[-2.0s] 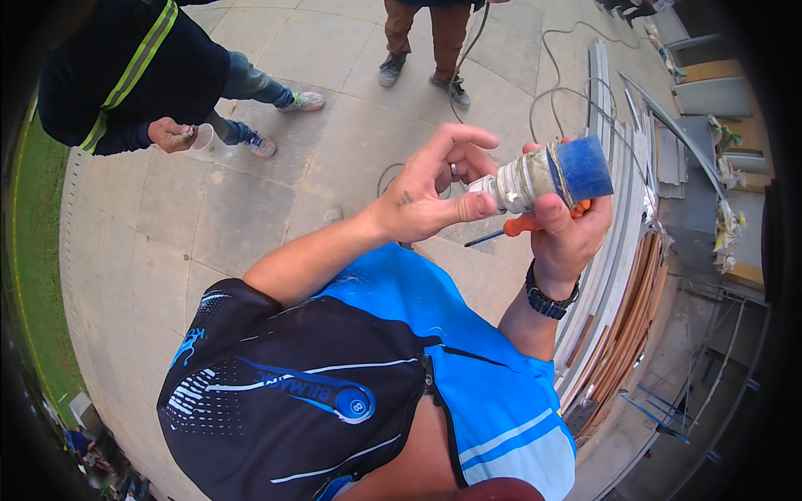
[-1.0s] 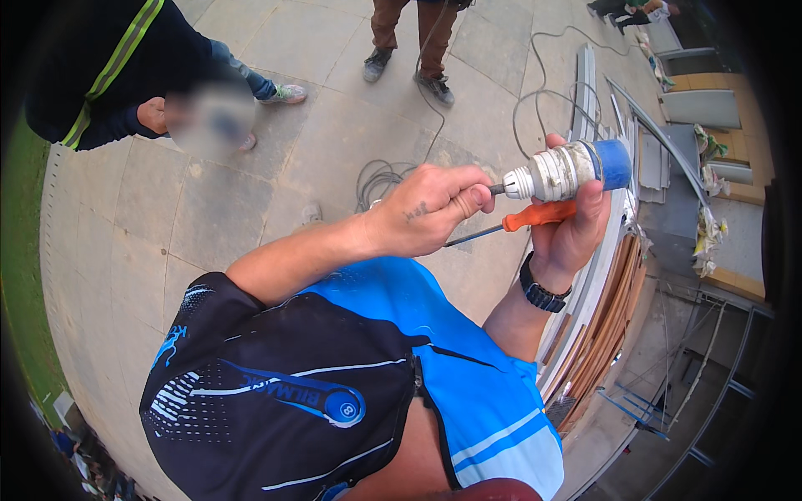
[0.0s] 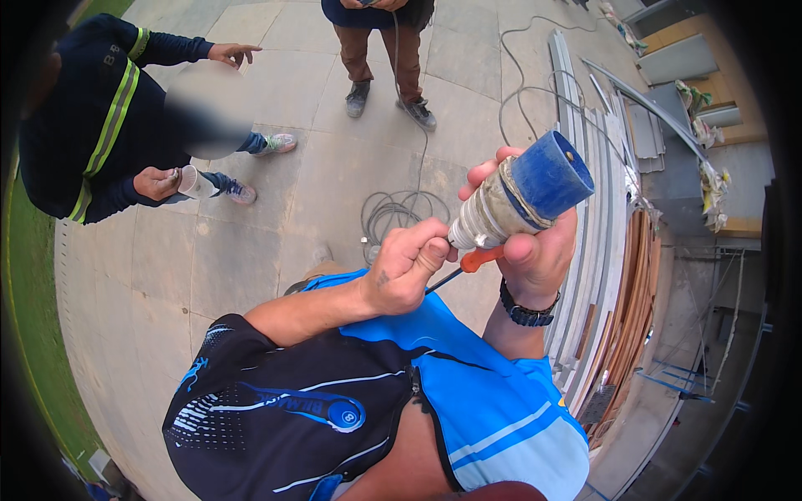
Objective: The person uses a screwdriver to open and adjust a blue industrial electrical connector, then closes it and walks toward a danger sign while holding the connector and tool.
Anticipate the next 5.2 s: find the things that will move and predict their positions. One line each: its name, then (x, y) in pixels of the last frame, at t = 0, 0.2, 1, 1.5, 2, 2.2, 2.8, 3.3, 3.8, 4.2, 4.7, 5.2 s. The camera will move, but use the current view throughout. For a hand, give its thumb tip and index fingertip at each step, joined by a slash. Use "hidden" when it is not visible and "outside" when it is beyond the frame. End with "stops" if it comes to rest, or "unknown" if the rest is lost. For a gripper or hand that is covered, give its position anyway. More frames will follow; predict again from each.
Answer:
blue and white industrial connector with cable: (524, 190) (531, 193) (517, 159) (491, 126) (479, 141) (472, 156) (484, 192) (492, 176) (509, 166) (511, 169) (521, 175) (535, 213)
orange-handled screwdriver: (474, 261) (475, 256) (476, 247) (452, 226) (456, 224) (456, 235) (539, 204) (494, 244) (501, 230) (536, 194) (543, 211) (542, 219)
left hand: (445, 240)/(451, 252) (451, 231)/(452, 242) (465, 246)/(462, 234) (441, 200)/(443, 202) (423, 210)/(430, 185) (424, 219)/(425, 186) (413, 248)/(414, 211) (416, 232)/(410, 207) (423, 241)/(418, 210) (449, 261)/(435, 217) (449, 266)/(434, 221) (448, 285)/(440, 243)
right hand: (524, 259)/(501, 144) (546, 273)/(504, 137) (566, 187)/(490, 130) (531, 135)/(469, 117) (482, 186)/(460, 129) (483, 230)/(455, 124) (533, 241)/(500, 132) (557, 210)/(506, 127) (594, 179)/(510, 119) (611, 164)/(506, 106) (611, 208)/(567, 99) (631, 280)/(586, 113)

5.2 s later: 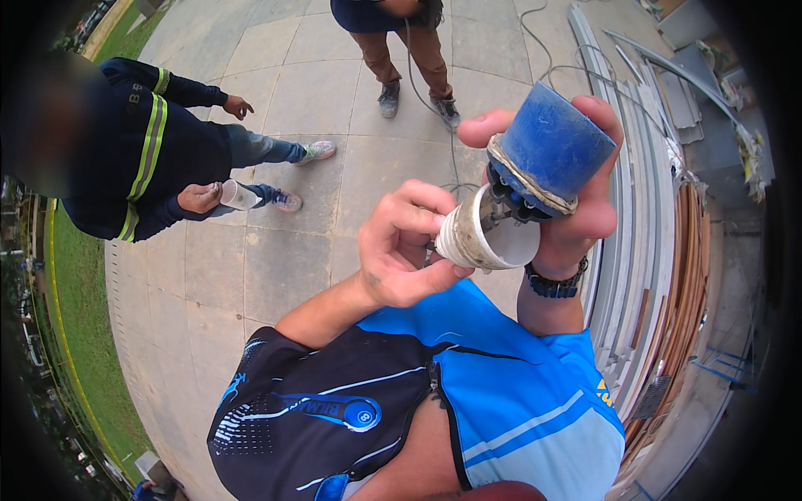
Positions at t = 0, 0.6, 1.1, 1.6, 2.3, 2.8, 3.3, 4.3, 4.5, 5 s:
blue and white industrial connector with cable: (526, 182) (511, 167) (523, 184) (524, 186) (499, 207) (416, 244) (339, 191) (331, 151) (286, 154) (303, 133)
orange-handled screwdriver: (537, 188) (538, 199) (548, 235) (548, 219) (568, 230) (604, 243) (663, 267) (612, 114) (492, 152) (482, 157)
left hand: (462, 267)/(443, 224) (463, 264)/(429, 230) (459, 255)/(427, 227) (461, 258)/(433, 227) (447, 283)/(428, 216) (371, 231)/(435, 164) (226, 175)/(340, 107) (217, 115)/(351, 90) (191, 128)/(296, 106) (236, 99)/(310, 102)
right hand: (629, 240)/(563, 66) (608, 194)/(541, 87) (593, 202)/(569, 119) (607, 183)/(579, 144) (555, 115)/(528, 138) (369, 180)/(350, 113) unknown

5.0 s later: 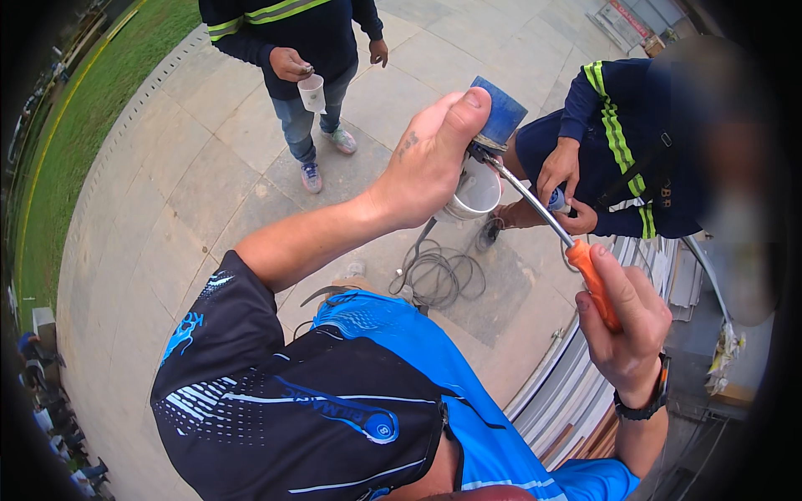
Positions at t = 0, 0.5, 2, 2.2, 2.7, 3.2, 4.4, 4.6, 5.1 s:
blue and white industrial connector with cable: (482, 150) (490, 98) (477, 76) (482, 84) (399, 144) (360, 121) (437, 107) outside (245, 24)
orange-handled screwdriver: (576, 252) (593, 185) (583, 144) (583, 155) (484, 244) (432, 342) (470, 278) (464, 294) (460, 274)
left hand: (475, 88)/(489, 129) (465, 40)/(499, 84) (457, 19)/(495, 71) (465, 28)/(498, 87) (387, 108)/(414, 130) (346, 95)/(373, 105) (401, 37)/(489, 42) outside outside
right hand: (587, 298)/(599, 247) (614, 246)/(617, 175) (637, 173)/(600, 131) (612, 197)/(599, 140) (487, 276)/(503, 263) (416, 344)/(423, 355) (452, 297)/(462, 286) (446, 309)/(455, 306) (444, 290)/(455, 286)

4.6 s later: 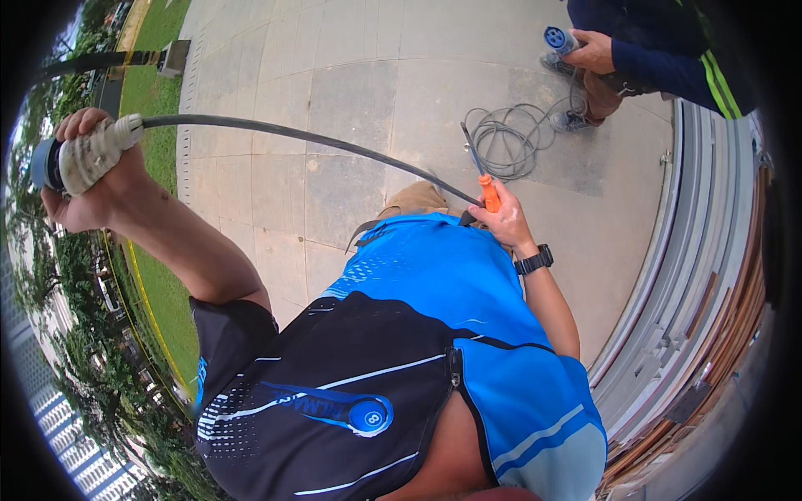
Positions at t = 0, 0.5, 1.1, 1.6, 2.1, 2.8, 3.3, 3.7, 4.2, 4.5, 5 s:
blue and white industrial connector with cable: (85, 157) (127, 146) (90, 154) (103, 71) outside hidden hidden hidden hidden hidden hidden
orange-handled screwdriver: (485, 182) (472, 161) (416, 120) (396, 24) outside outside outside outside outside outside hidden
left hand: (47, 193)/(55, 140) (99, 159)/(112, 130) (75, 167)/(79, 153) (89, 78)/(98, 66) outside unknown
right hand: (470, 208)/(483, 200) (460, 188)/(473, 177) (412, 143)/(423, 130) (380, 39)/(398, 34) outside outside outside outside outside outside unknown

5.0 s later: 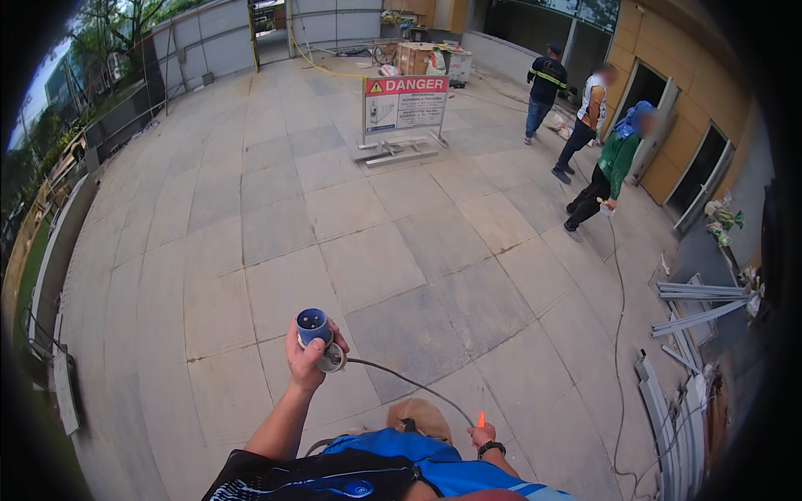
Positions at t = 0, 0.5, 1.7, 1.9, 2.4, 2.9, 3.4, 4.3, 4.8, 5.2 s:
blue and white industrial connector with cable: (320, 338) (420, 188) (468, 82) (465, 82) (465, 59) (454, 53) (431, 45) (426, 31) stops
orange-handled screwdriver: (481, 415) (492, 339) (515, 177) (518, 161) (501, 124) (491, 108) (472, 84) (432, 32) stops
left hand: (320, 340)/(321, 321) (426, 188)/(420, 187) (471, 81)/(468, 83) (468, 79)/(465, 82) (468, 58)/(465, 60) (455, 52)/(452, 54) (429, 43)/(428, 44) (425, 28)/(425, 30) (427, 27)/(430, 29) (430, 27)/(435, 30)
right hand: (466, 428)/(474, 429) (481, 350)/(485, 352) (508, 182)/(511, 181) (509, 164)/(512, 164) (495, 126)/(498, 126) (488, 110)/(490, 110) (469, 86)/(471, 86) (429, 33)/(431, 35) stops

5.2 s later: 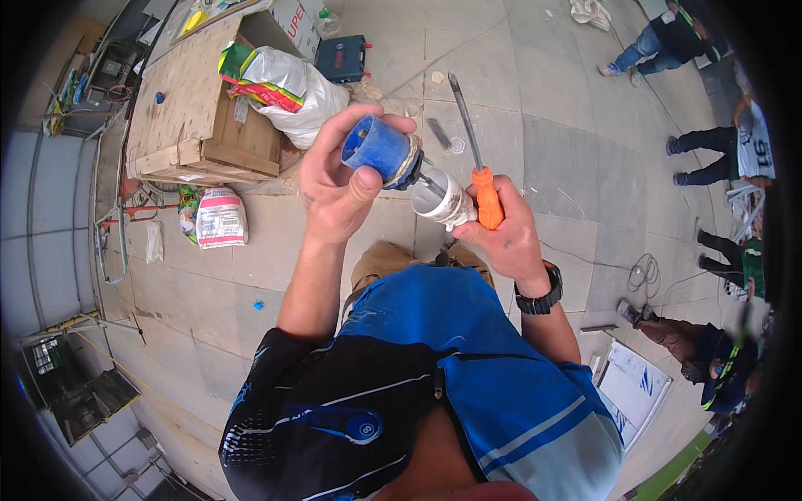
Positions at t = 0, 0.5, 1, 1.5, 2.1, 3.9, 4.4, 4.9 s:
blue and white industrial connector with cable: (403, 169) (473, 168) (505, 162) (543, 191) (576, 240) (572, 187) (570, 152) (545, 162)
orange-handled screwdriver: (481, 175) (561, 209) (593, 215) (623, 248) (645, 285) (642, 228) (644, 205) (633, 197)
left hand: (371, 182)/(377, 103) (431, 154)/(472, 82) (437, 176)/(510, 55) (507, 248)/(561, 89) (555, 333)/(606, 134) (591, 225)/(589, 81) (591, 178)/(572, 48) (535, 164)/(537, 78)
right hand: (450, 229)/(470, 188) (495, 255)/(520, 210) (506, 262)/(538, 207) (528, 282)/(561, 227) (554, 333)/(582, 259) (574, 281)/(577, 215) (566, 251)/(579, 198) (560, 245)/(566, 195)

